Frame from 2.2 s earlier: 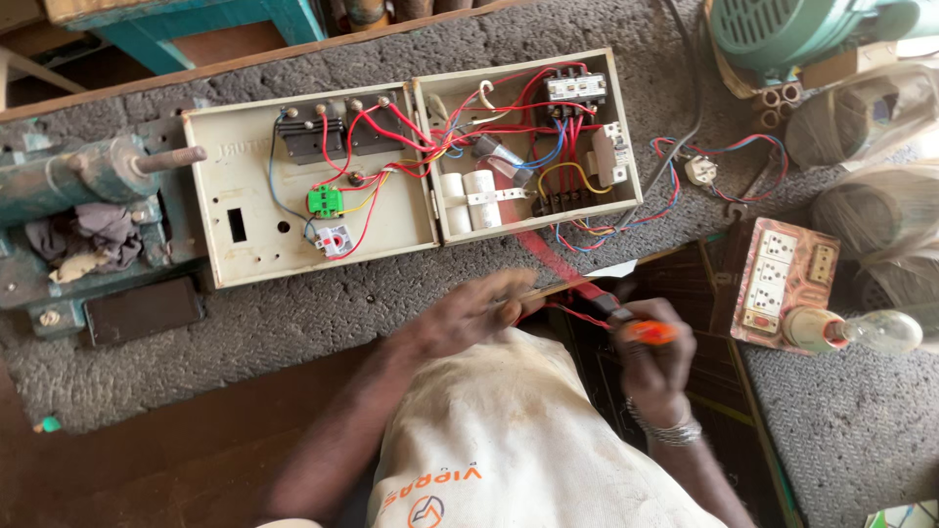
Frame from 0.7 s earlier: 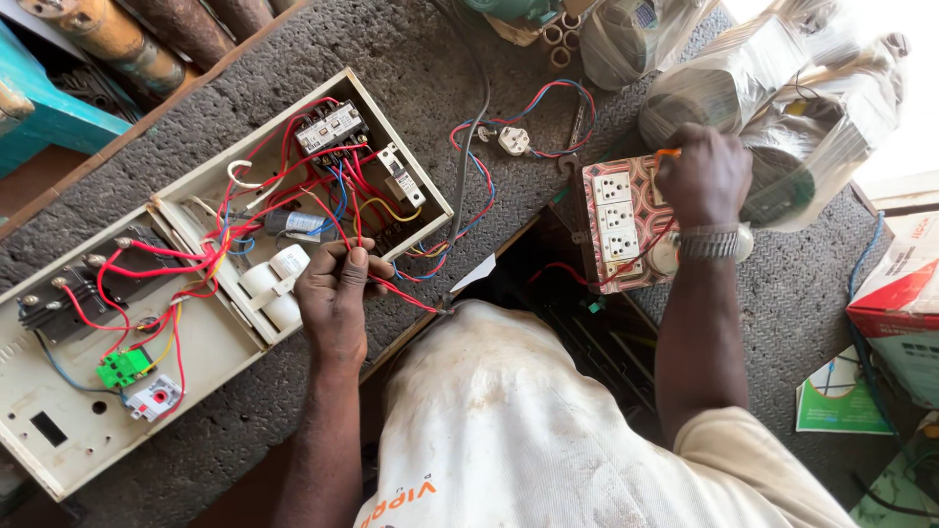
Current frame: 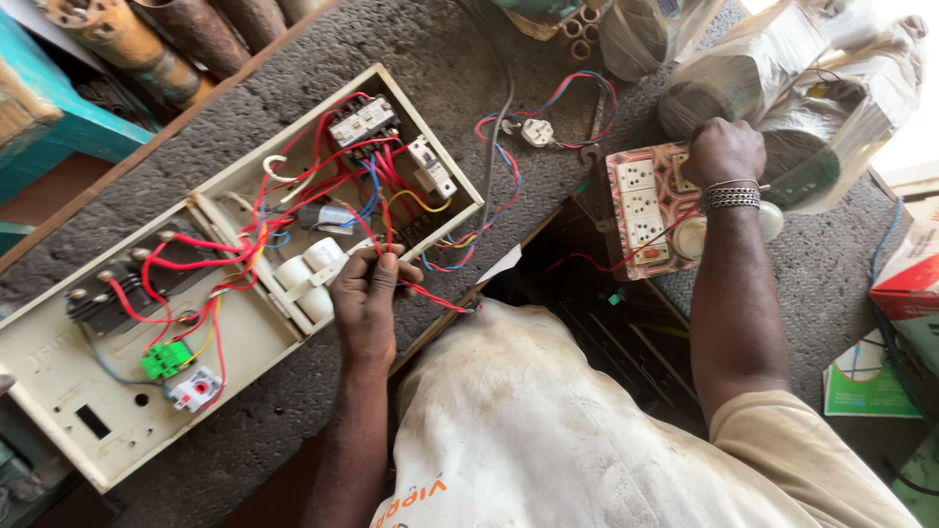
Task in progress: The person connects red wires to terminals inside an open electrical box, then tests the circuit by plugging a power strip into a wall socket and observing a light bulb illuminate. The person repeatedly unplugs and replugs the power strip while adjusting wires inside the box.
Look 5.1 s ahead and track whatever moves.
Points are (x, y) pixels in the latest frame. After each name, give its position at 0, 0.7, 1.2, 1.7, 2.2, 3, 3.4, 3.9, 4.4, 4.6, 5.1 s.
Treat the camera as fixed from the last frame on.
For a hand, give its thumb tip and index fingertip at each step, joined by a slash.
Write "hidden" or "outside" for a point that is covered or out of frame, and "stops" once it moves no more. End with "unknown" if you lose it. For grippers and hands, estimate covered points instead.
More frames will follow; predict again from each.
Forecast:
red test lead wires: (425, 293) (434, 320) (435, 330) (458, 317) (457, 317) (447, 313) (448, 312) (469, 305) (479, 294) (490, 296) (487, 297)
clear light bulb: (769, 221) (769, 221) (769, 221) (769, 221) (769, 221) (769, 221) (769, 221) (769, 221) (742, 221) (745, 225) (747, 228)
left hand: (389, 253)/(399, 251) (397, 275)/(407, 279) (386, 289)/(403, 290) (425, 286)/(438, 299) (435, 281)/(443, 278) (448, 278)/(447, 274) (441, 269)/(445, 260) (466, 256)/(471, 248) (477, 248)/(481, 240) stops
right hand: (696, 158)/(698, 150) (515, 235)/(515, 226) (431, 261)/(423, 264) (440, 262)/(436, 261) (438, 267)/(437, 261) (440, 272)/(428, 254) (704, 250)/(743, 202) (742, 256)/(791, 219) (742, 245)/(774, 221) (743, 248)/(776, 218) (743, 250)/(787, 212)

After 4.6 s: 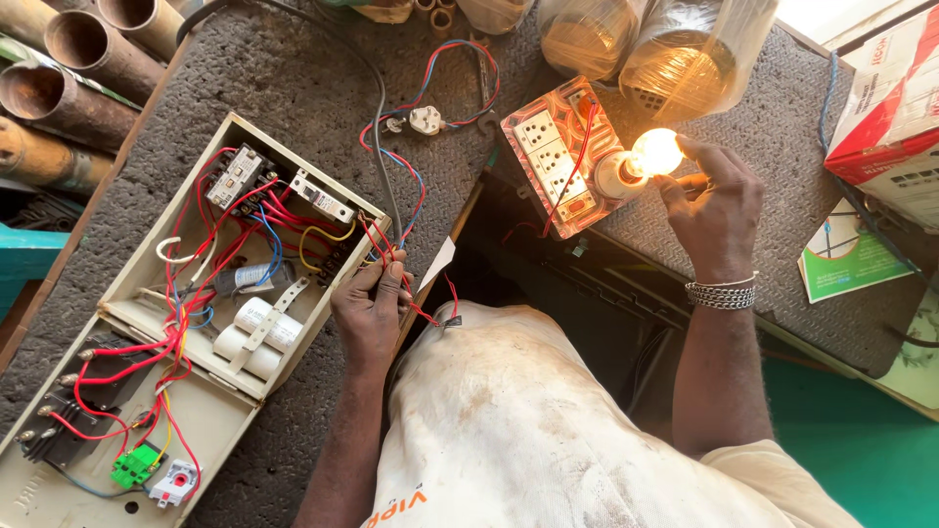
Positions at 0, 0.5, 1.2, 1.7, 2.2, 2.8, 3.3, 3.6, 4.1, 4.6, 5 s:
red test lead wires: (421, 311) (417, 313) (413, 315) (404, 316) (398, 354) (354, 390) (402, 182) (367, 137) outside outside (194, 50)
left hand: (398, 264)/(402, 253) (392, 266)/(395, 253) (387, 270)/(390, 257) (378, 269)/(382, 256) (370, 305)/(378, 289) (285, 380)/(296, 349) (238, 118)/(250, 100) (164, 32)/(172, 18) outside outside outside
right hand: (656, 181)/(677, 140) (656, 183)/(685, 131) (643, 180)/(669, 129) (646, 175)/(722, 120) (384, 328)/(392, 309) (374, 329)/(377, 327) (522, 109)/(497, 123) (496, 78)/(477, 94) outside outside outside

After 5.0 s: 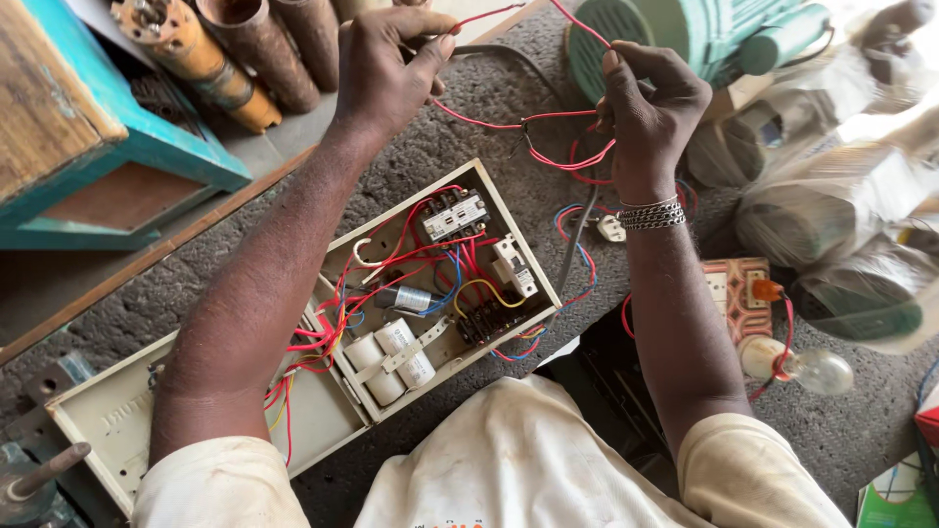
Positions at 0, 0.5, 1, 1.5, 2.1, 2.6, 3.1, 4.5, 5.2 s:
red test lead wires: (528, 125) (491, 138) (472, 145) (440, 116) (433, 110) (437, 100) (433, 96) (499, 121) (607, 342)
left hand: (447, 33)/(454, 24) (421, 57)/(419, 58) (395, 162)/(396, 150) (379, 172)/(384, 163) (387, 158)/(398, 173) (385, 152)/(386, 139) (385, 136)/(386, 111) (407, 146)/(403, 142) (437, 350)/(439, 360)
right hand: (610, 56)/(611, 54) (565, 76)/(568, 77) (530, 167)/(536, 157) (502, 141)/(500, 133) (506, 149)/(494, 142) (515, 147)/(493, 132) (509, 153)/(490, 139) (533, 178)/(527, 172) (715, 313)/(721, 308)

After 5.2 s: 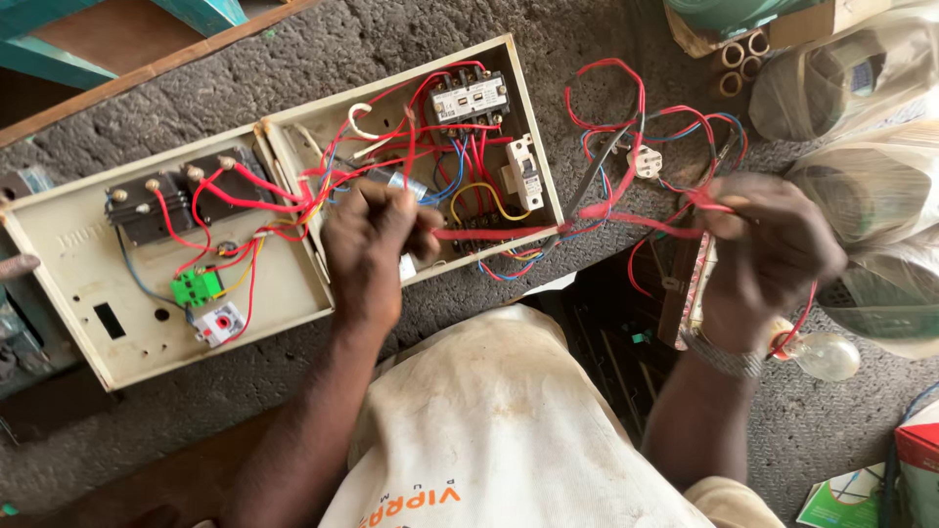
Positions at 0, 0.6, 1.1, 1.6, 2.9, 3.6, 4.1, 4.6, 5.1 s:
red test lead wires: (587, 220) (516, 339) (488, 304) stops
left hand: (405, 194)/(407, 209) (442, 241)/(431, 244) (436, 170)/(425, 176) (445, 161)/(434, 167) (446, 160)/(432, 159) (444, 162)/(431, 161) (445, 161)/(430, 159) (444, 161)/(429, 159) (436, 160)/(424, 159)
right hand: (714, 209)/(723, 206) (575, 266)/(581, 270) (539, 234)/(549, 246) (523, 208)/(535, 223) (508, 184)/(518, 184) (506, 183)/(511, 157) stops

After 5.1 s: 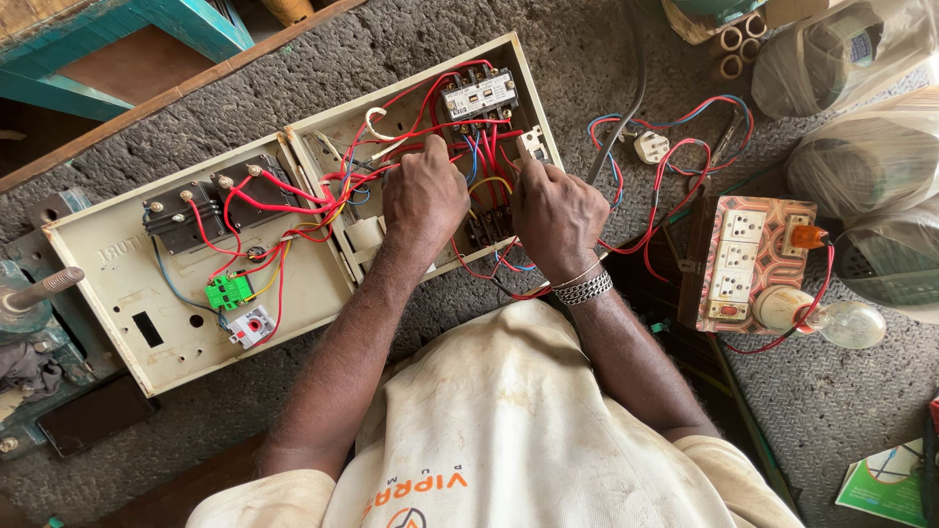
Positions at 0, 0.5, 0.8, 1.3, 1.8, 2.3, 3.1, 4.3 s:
right hand: (518, 178)/(523, 159) (515, 178)/(521, 163) (513, 178)/(522, 172) (517, 183)/(518, 152) (515, 182)/(519, 159) (518, 186)/(533, 194) (514, 180)/(524, 180) (516, 178)/(524, 178)

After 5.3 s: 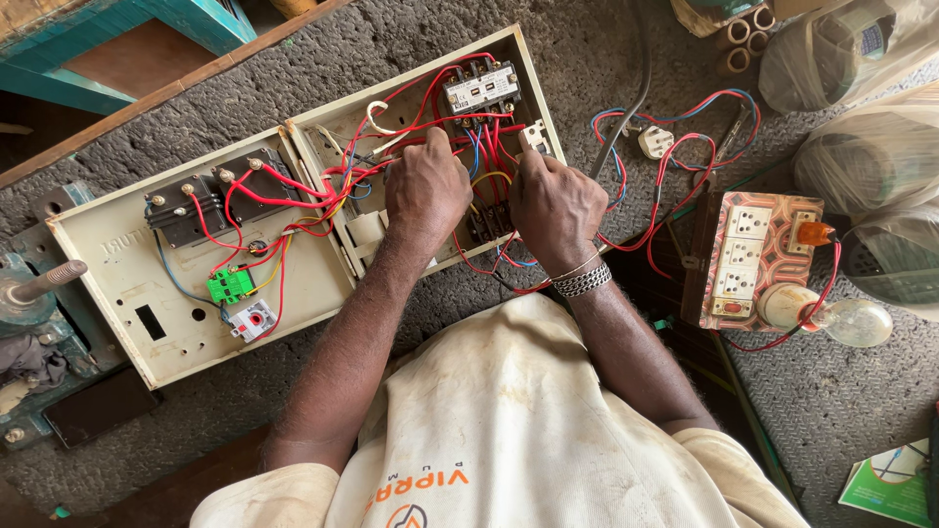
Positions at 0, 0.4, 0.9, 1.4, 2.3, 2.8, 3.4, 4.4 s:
right hand: (517, 171)/(527, 169) (522, 179)/(537, 188) (521, 173)/(526, 159) (519, 168)/(528, 169) (520, 170)/(527, 163) (517, 167)/(525, 157) (521, 170)/(530, 169) (533, 186)/(548, 197)

